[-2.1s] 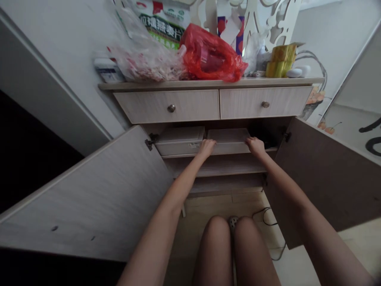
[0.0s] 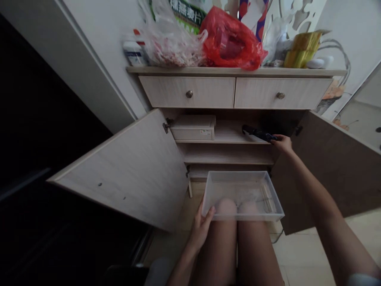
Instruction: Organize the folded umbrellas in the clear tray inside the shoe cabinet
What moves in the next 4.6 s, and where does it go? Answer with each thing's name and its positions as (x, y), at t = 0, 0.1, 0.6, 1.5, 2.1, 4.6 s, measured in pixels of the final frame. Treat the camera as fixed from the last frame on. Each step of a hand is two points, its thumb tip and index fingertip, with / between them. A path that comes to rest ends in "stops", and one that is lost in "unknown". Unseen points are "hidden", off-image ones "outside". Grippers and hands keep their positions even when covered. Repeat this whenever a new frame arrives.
blue plaid folded umbrella: (260, 134) (261, 135) (242, 187) (241, 183) (238, 184) (237, 183)
dark plaid folded umbrella: hidden hidden hidden (274, 130) (267, 135) (240, 196)
right hand: (272, 140)/(273, 136) (275, 143)/(276, 139) (265, 188)/(260, 182) (268, 137)/(273, 134) (271, 141)/(273, 139) (289, 155)/(288, 153)

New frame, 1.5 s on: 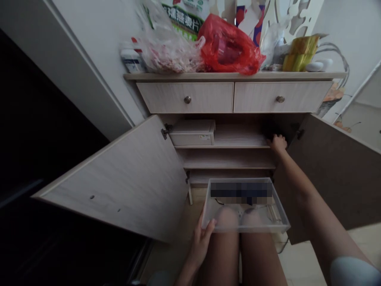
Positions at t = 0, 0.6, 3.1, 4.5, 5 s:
dark plaid folded umbrella: (274, 133) (266, 138) (241, 204) (242, 203) (248, 202)
navy folded umbrella: hidden hidden (270, 147) (244, 217) (246, 219)
left hand: (212, 218)/(213, 212) (211, 217)/(211, 208) (211, 216)/(208, 201) (200, 165)/(194, 158) (211, 137)/(212, 132)
right hand: (267, 140)/(272, 137) (271, 144)/(273, 142) (290, 159)/(289, 157) (270, 195)/(260, 194) (272, 197)/(263, 192)

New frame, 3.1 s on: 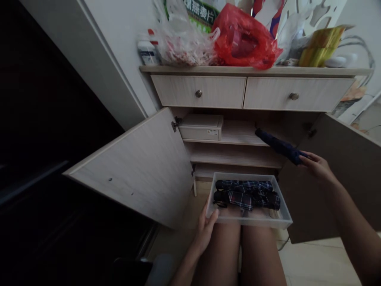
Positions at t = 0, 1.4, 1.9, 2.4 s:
white plastic storage box: (201, 128) (201, 128) (206, 127) (219, 130)
blue plaid folded umbrella: (244, 186) (245, 186) (253, 186) (256, 185)
dark plaid folded umbrella: (246, 199) (247, 199) (254, 199) (257, 198)
navy folded umbrella: (280, 146) (249, 213) (251, 215) (254, 214)
left hand: (217, 208)/(214, 194) (208, 159)/(203, 151) (219, 133)/(221, 127) (203, 125)/(200, 129)
right hand: (301, 160)/(300, 157) (277, 194)/(266, 192) (279, 196)/(270, 190) (280, 196)/(271, 189)

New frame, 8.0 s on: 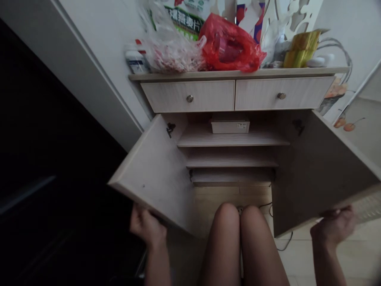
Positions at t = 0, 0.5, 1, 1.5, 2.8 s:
left light-wood cabinet door: (160, 176) (199, 155) (200, 150) stops
right light-wood cabinet door: hidden (274, 153) (268, 149) stops
left hand: (143, 203)/(144, 198) (221, 158)/(221, 157) (229, 145)/(229, 147) (229, 141)/(229, 143) (227, 140)/(224, 135)

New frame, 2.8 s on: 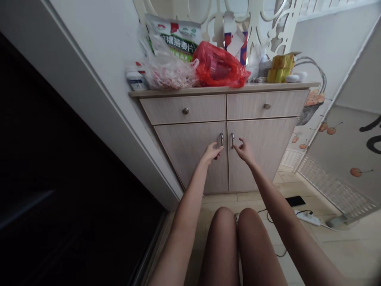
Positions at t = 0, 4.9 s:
left light-wood cabinet door: (195, 157) (116, 189)
right light-wood cabinet door: (260, 154) (299, 166)
left hand: (221, 148)/(219, 143) (193, 146)/(190, 141)

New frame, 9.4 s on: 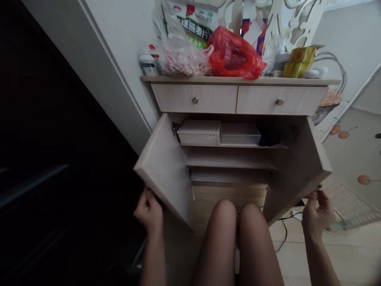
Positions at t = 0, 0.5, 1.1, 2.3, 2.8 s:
left light-wood cabinet door: (167, 171) (201, 154) (202, 149) stops
right light-wood cabinet door: (298, 171) (271, 155) (266, 149) stops
left hand: (150, 191)/(151, 187) (220, 156)/(220, 155) (228, 143)/(228, 144) (220, 135)/(220, 146) (217, 129)/(222, 144)
right hand: (313, 192)/(314, 188) (253, 156)/(253, 157) (240, 141)/(240, 142) (249, 131)/(248, 141) unknown

